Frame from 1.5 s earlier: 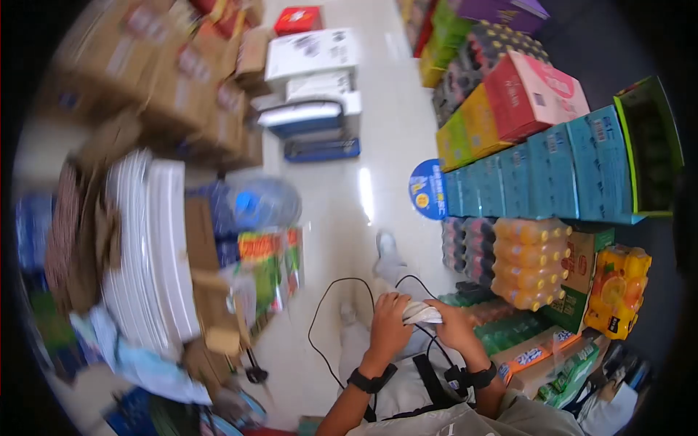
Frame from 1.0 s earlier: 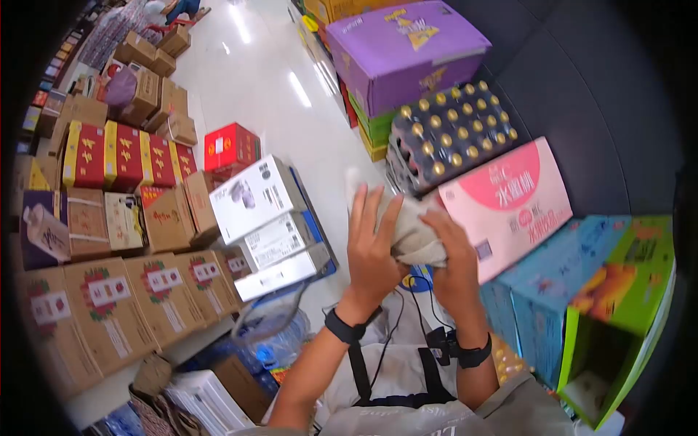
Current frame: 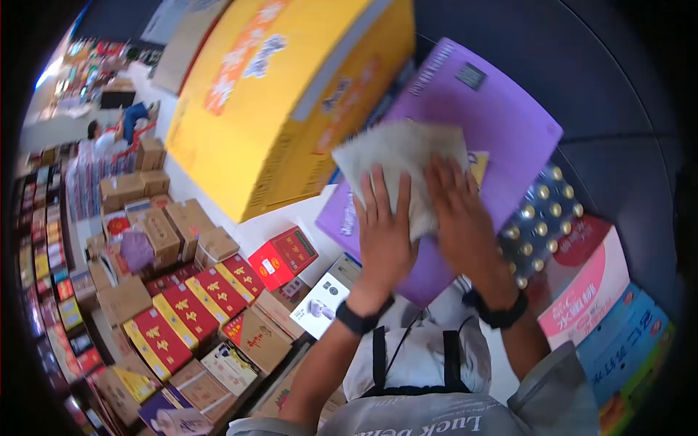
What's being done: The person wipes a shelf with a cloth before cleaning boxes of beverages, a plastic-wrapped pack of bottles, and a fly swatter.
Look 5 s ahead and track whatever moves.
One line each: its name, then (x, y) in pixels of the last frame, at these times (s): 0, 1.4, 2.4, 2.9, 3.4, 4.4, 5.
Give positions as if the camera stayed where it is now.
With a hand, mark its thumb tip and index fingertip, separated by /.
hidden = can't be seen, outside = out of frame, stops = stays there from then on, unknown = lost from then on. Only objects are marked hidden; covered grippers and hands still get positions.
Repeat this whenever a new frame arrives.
white cleaning cloth: (404, 169) (493, 192) (527, 198) (497, 239) (467, 275) (435, 283) (387, 257)
left hand: (412, 232)/(412, 178) (466, 249)/(485, 211) (501, 216)/(522, 208) (468, 267)/(493, 254) (437, 294)/(466, 286) (404, 300)/(423, 294) (348, 266)/(374, 267)
right hand: (441, 214)/(434, 171) (495, 245)/(511, 214) (492, 219)/(508, 207) (454, 258)/(482, 242) (424, 291)/(452, 277) (400, 284)/(423, 283) (351, 251)/(371, 250)

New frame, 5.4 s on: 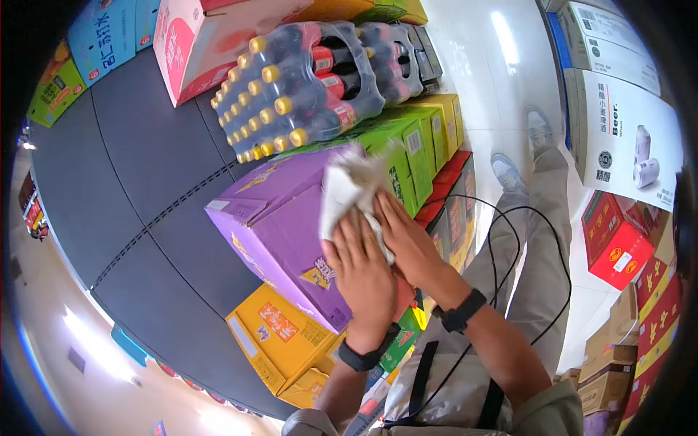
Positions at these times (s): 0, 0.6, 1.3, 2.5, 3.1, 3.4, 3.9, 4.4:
white cleaning cloth: (353, 196) (369, 213) (334, 257) (255, 275) (256, 275) (227, 235) (243, 247) (260, 265)
left hand: (378, 255)/(360, 216) (384, 269)/(372, 234) (358, 311)/(338, 279) (307, 313)/(263, 289) (295, 292)/(267, 290) (263, 266)/(235, 252) (251, 272)/(247, 261) (258, 270)/(256, 276)
right hand: (386, 235)/(378, 198) (386, 251)/(385, 216) (360, 299)/(360, 260) (284, 303)/(246, 279) (271, 293)/(244, 275) (237, 259)/(215, 236) (237, 253)/(229, 245) (243, 265)/(243, 262)

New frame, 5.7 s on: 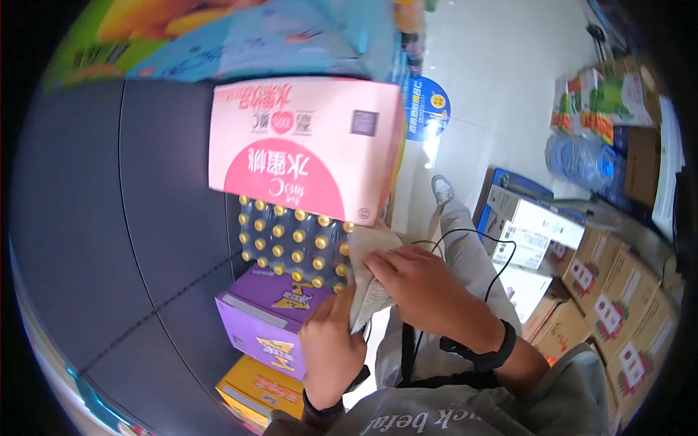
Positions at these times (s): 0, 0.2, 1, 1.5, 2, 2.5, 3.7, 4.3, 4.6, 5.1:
white cleaning cloth: (371, 272) (371, 212) (315, 158) (286, 148) (260, 141) (248, 123) (214, 122) (266, 127) (342, 105) (387, 127)
left hand: (347, 327)/(350, 287) (359, 311)/(354, 255) (373, 200)/(325, 178) (333, 193)/(295, 163) (291, 178)/(263, 155) (276, 151)/(249, 134) (247, 134)/(221, 120) (296, 178)/(273, 142) (364, 166)/(350, 117) (388, 203)/(384, 144)
right hand: (394, 288)/(377, 263) (390, 256)/(379, 213) (351, 193)/(335, 162) (326, 183)/(304, 151) (304, 170)/(269, 135) (297, 138)/(258, 113) (253, 117)/(221, 109) (303, 156)/(282, 131) (379, 137)/(363, 105) (431, 188)/(425, 127)

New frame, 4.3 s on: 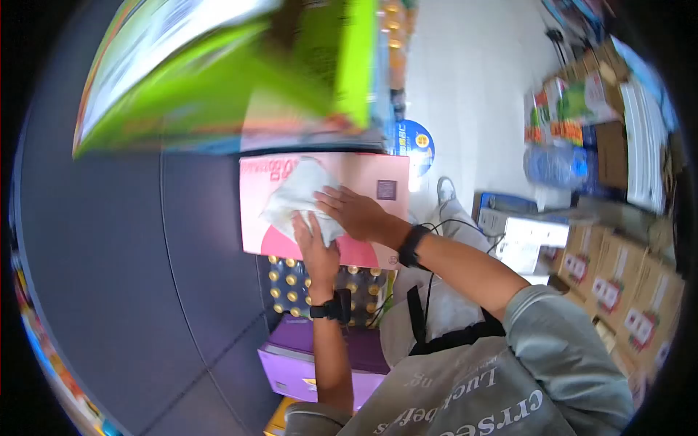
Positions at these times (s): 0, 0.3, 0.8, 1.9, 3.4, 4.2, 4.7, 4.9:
white cleaning cloth: (303, 198) (369, 178) (404, 192) (396, 203) (394, 198) (464, 106) (477, 54) (479, 55)
left hand: (333, 239)/(311, 211) (387, 223)/(375, 187) (411, 249)/(406, 207) (376, 207)/(372, 208) (366, 208)/(359, 206) (489, 154)/(465, 115) (470, 75)/(458, 53) (469, 65)/(463, 51)
right hand: (340, 221)/(320, 202) (401, 202)/(387, 179) (443, 233)/(431, 187) (423, 207)/(428, 204) (429, 205)/(433, 202) (473, 106)/(463, 112) (484, 49)/(475, 52) (484, 43)/(478, 47)

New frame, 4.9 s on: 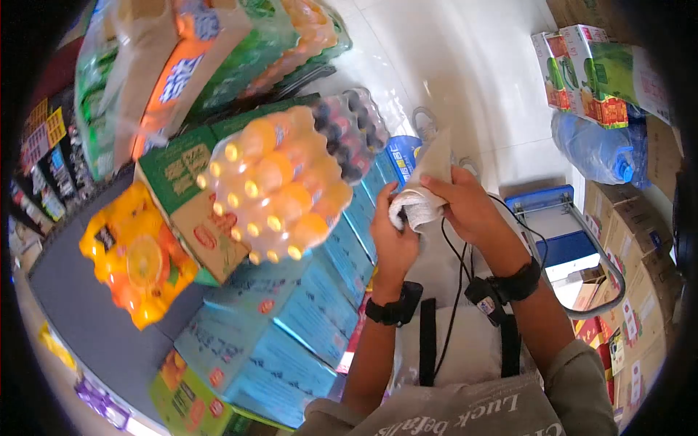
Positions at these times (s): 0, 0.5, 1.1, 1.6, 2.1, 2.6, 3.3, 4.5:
white cleaning cloth: (423, 191) (400, 97) (371, 107) (263, 110) (285, 109) (294, 101) (297, 103) (260, 107)
left hand: (410, 218)/(395, 182) (371, 110)/(375, 84) (362, 109)/(368, 100) (260, 137)/(259, 113) (292, 150)/(287, 119) (317, 123)/(304, 104) (315, 125)/(308, 106) (277, 130)/(262, 106)
right hand: (424, 175)/(417, 173) (411, 94)/(423, 91) (385, 110)/(380, 103) (278, 134)/(262, 111) (313, 143)/(290, 114) (320, 137)/(302, 103) (319, 145)/(308, 108) (281, 134)/(261, 113)

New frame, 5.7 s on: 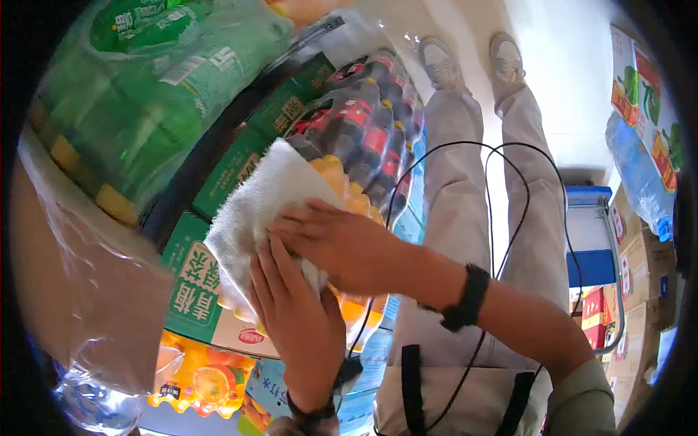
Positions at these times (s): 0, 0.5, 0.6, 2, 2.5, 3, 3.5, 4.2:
white cleaning cloth: (273, 218) (325, 245) (322, 243) (374, 224) (379, 268) (365, 292) (350, 316) (307, 334)
left hand: (318, 288)/(279, 240) (365, 307)/(339, 256) (362, 308)/(335, 258) (402, 264)/(398, 236) (405, 303)/(397, 279) (397, 320)/(382, 302) (389, 337)/(354, 331) (353, 357)/(314, 343)
right hand: (326, 267)/(274, 238) (364, 291)/(333, 256) (362, 292)/(329, 256) (395, 262)/(381, 233) (401, 300)/(385, 277) (391, 321)/(375, 299) (375, 339)/(355, 318) (339, 357)/(314, 341)

